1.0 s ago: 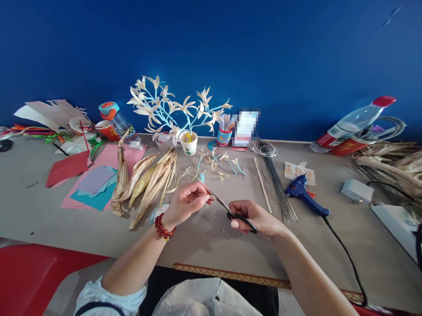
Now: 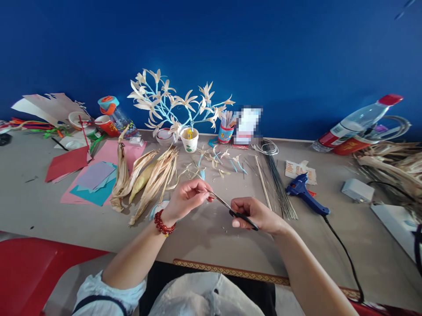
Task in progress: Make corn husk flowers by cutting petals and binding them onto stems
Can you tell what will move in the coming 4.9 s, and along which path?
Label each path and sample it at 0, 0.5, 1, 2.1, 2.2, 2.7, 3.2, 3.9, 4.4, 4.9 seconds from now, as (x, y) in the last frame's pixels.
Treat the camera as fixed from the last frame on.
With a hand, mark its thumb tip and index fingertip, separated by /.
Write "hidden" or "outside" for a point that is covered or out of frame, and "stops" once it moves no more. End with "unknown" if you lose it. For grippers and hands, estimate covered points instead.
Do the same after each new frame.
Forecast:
black-handled scissors: (233, 212) (234, 212) (234, 211) (246, 195) (244, 196) (228, 208) (228, 209) (230, 201) (228, 216) (228, 216)
small corn husk petal piece: (210, 194) (210, 194) (210, 194) (226, 202) (222, 201) (219, 202) (214, 198) (213, 195) (220, 200) (223, 203)
left hand: (209, 193)/(205, 197) (208, 192)/(206, 197) (208, 192)/(207, 196) (223, 202)/(222, 205) (223, 200)/(221, 203) (217, 197)/(218, 204) (214, 198)/(214, 203) (215, 194)/(213, 196) (219, 195)/(215, 198) (220, 202)/(221, 205)
right hand: (231, 226)/(241, 218) (230, 226)/(243, 217) (229, 227)/(245, 215) (229, 203)/(238, 196) (226, 206)/(236, 199) (221, 220)/(229, 213) (222, 221)/(234, 215) (224, 206)/(235, 205) (223, 212)/(227, 206) (227, 204)/(227, 207)

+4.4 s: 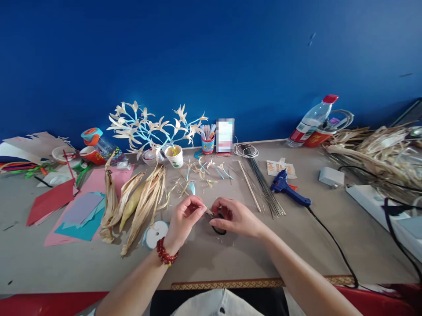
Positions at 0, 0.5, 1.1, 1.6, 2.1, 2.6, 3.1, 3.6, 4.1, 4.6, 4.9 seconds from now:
left hand: (206, 206)/(204, 209) (209, 213)/(211, 215) (208, 212)/(211, 216) (207, 212)/(209, 215) (207, 211)/(209, 215) (203, 208)/(206, 211) (202, 208)/(206, 209) (204, 209)/(208, 209) (208, 212)/(210, 211) (207, 214)/(210, 217) (207, 213)/(209, 217)
right hand: (213, 222)/(217, 216) (216, 213)/(217, 216) (216, 214)/(218, 219) (217, 213)/(220, 219) (219, 213)/(221, 219) stops

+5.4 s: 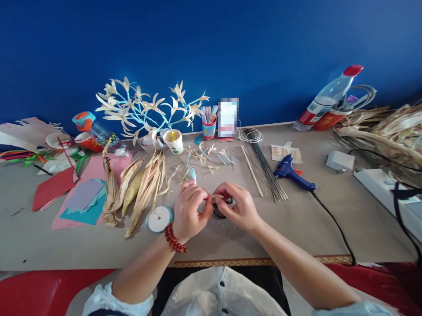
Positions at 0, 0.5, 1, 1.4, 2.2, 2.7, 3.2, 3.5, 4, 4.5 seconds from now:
right hand: (219, 197)/(218, 199) (217, 199)/(217, 201) (216, 199)/(217, 201) (219, 198)/(218, 197) (222, 195)/(221, 199) (226, 192)/(226, 195) (218, 200)/(214, 203) (215, 198)/(216, 200) (218, 199)/(220, 202) (220, 196)/(222, 200)

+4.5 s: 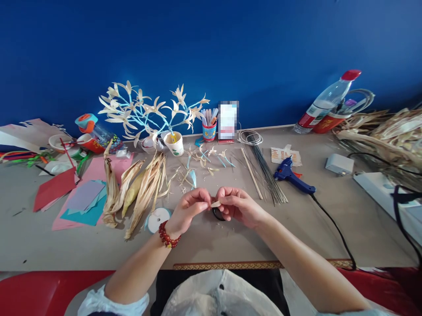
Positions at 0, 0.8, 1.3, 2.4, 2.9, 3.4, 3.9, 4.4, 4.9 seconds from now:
right hand: (220, 198)/(222, 202) (228, 198)/(232, 200) (224, 198)/(226, 200) (216, 200)/(216, 198) (222, 195)/(223, 200) (217, 199)/(217, 203) stops

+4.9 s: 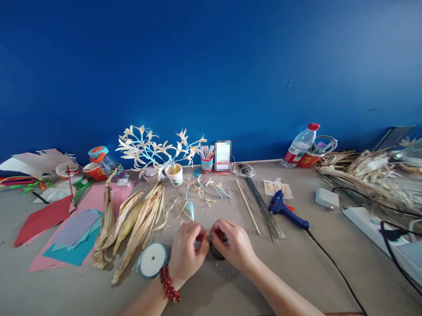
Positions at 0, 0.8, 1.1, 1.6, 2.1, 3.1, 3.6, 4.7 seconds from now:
right hand: (215, 232)/(215, 236) (220, 205)/(219, 208) (212, 193)/(210, 195) (217, 196)/(212, 196) (203, 201)/(202, 203) (211, 231)/(206, 233) (210, 230)/(208, 234) (213, 229)/(211, 235)

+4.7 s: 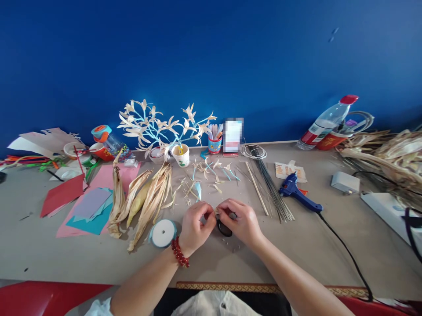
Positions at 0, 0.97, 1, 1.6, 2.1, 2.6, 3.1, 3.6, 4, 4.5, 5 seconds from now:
black-handled scissors: (224, 226) (224, 226) (224, 226) (224, 226) (224, 226) (224, 226) (224, 226) (221, 222) (224, 219) (231, 205) (224, 203)
small corn husk petal piece: (216, 213) (209, 193) (210, 190) hidden hidden hidden (218, 201) (208, 203) (204, 199) (204, 195) (215, 209)
left hand: (212, 213)/(212, 221) (211, 193)/(212, 199) (211, 190)/(211, 196) (201, 177)/(203, 179) (212, 213)/(213, 220) (208, 210)/(211, 214) (217, 203)/(216, 204) (210, 198)/(209, 201) (206, 195)/(206, 196) (202, 196)/(205, 196) (212, 210)/(215, 192)
right hand: (221, 209)/(219, 215) (252, 192)/(248, 200) (252, 192)/(248, 200) (248, 188)/(244, 194) (234, 190)/(230, 188) (228, 182)/(223, 180) (226, 203)/(222, 200) (226, 222)/(230, 218) (233, 222)/(233, 219) (231, 210)/(234, 208) (217, 211)/(225, 203)

